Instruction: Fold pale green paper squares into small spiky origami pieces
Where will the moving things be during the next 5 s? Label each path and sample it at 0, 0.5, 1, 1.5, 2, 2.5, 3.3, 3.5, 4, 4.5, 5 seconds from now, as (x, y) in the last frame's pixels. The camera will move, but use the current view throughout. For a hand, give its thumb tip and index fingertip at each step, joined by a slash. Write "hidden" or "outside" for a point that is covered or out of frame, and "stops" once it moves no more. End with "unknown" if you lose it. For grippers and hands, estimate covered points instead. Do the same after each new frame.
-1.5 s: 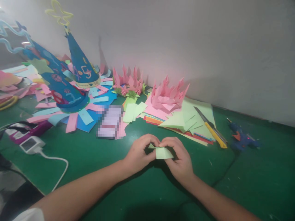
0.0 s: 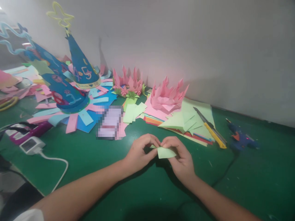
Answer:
pale green folded origami paper: (164, 152) (159, 140) (156, 137) (156, 134) (155, 135) (156, 136) (156, 138) (156, 138) (156, 138) (156, 140) (156, 141)
left hand: (158, 150)/(159, 150) (156, 138)/(152, 137) (150, 135)/(150, 134) (151, 137)/(152, 131) (153, 139)/(152, 131) (154, 140)/(153, 133) (153, 140)/(153, 133) (153, 140)/(153, 133) (154, 141)/(153, 134) (156, 143)/(151, 133) (157, 144)/(152, 134)
right hand: (166, 149)/(164, 150) (161, 146)/(168, 131) (163, 146)/(164, 139) (163, 142)/(165, 137) (164, 144)/(161, 146) (162, 142)/(164, 140) (161, 146)/(157, 146) (161, 145)/(157, 146) (160, 146)/(157, 148) (161, 146)/(156, 144) (162, 147)/(156, 143)

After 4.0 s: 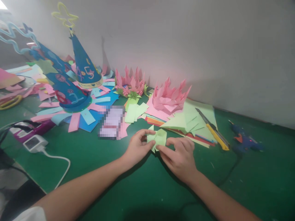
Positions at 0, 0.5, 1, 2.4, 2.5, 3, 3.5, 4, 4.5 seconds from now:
left hand: (155, 142)/(154, 134) (157, 144)/(153, 133) (158, 144)/(153, 134) (154, 147)/(155, 134) (155, 144)/(154, 131) (157, 142)/(156, 142) (158, 141)/(156, 141) (159, 140)/(148, 132) (158, 137)/(153, 138)
right hand: (162, 147)/(158, 148) (163, 146)/(158, 145) (163, 148)/(157, 144) (161, 149)/(160, 152) (160, 149)/(157, 145) (161, 144)/(162, 150) (160, 143)/(169, 153) (158, 146)/(168, 154) (162, 144)/(165, 151)

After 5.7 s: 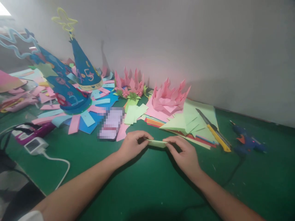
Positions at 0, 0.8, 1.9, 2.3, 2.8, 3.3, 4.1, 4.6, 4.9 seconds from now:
left hand: (149, 140)/(152, 141) (142, 145)/(149, 152) (157, 149)/(165, 145) (156, 150)/(165, 140) (155, 150)/(162, 148) (153, 148)/(157, 150) (154, 155)/(150, 150) (151, 147)/(147, 151) (150, 148)/(148, 152)
right hand: (167, 142)/(163, 142) (176, 144)/(171, 151) (168, 143)/(166, 142) (169, 143)/(165, 140) (171, 141)/(167, 140) (167, 146)/(162, 147) (159, 152)/(157, 145) (161, 150)/(156, 150) (160, 152)/(157, 152)

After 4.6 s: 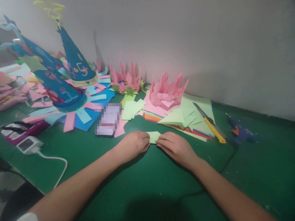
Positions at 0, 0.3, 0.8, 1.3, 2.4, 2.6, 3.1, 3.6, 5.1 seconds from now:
left hand: (150, 142)/(146, 146) (148, 142)/(147, 147) (150, 141)/(151, 145) (149, 138)/(147, 142) (148, 138)/(144, 140) (150, 145)/(146, 140) (149, 140)/(146, 143) (149, 139)/(144, 142) (105, 115)/(110, 105)

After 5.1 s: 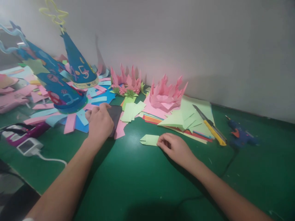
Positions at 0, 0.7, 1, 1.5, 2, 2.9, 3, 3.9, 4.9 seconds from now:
left hand: (106, 117)/(110, 107) (146, 137)/(146, 135) (149, 143)/(145, 143) (146, 140)/(144, 143) (151, 143)/(143, 143) (149, 141)/(141, 144) (149, 142)/(140, 144) (144, 140)/(149, 140) (148, 144)/(153, 143)
right hand: (160, 142)/(160, 146) (160, 142)/(160, 146) (160, 143)/(160, 146) (160, 142)/(160, 146) (160, 143)/(160, 146) (160, 143)/(161, 147) (160, 143)/(160, 145) (163, 143)/(157, 138) (157, 141)/(154, 137)

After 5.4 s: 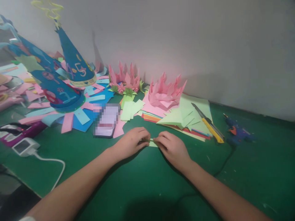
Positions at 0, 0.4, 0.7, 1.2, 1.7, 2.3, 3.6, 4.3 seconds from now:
right hand: (157, 140)/(154, 143) (158, 144)/(153, 142) (158, 144)/(154, 142) (158, 144)/(154, 143) (158, 144)/(154, 144) (168, 142)/(163, 144) (157, 145)/(151, 142) (157, 145)/(152, 142)

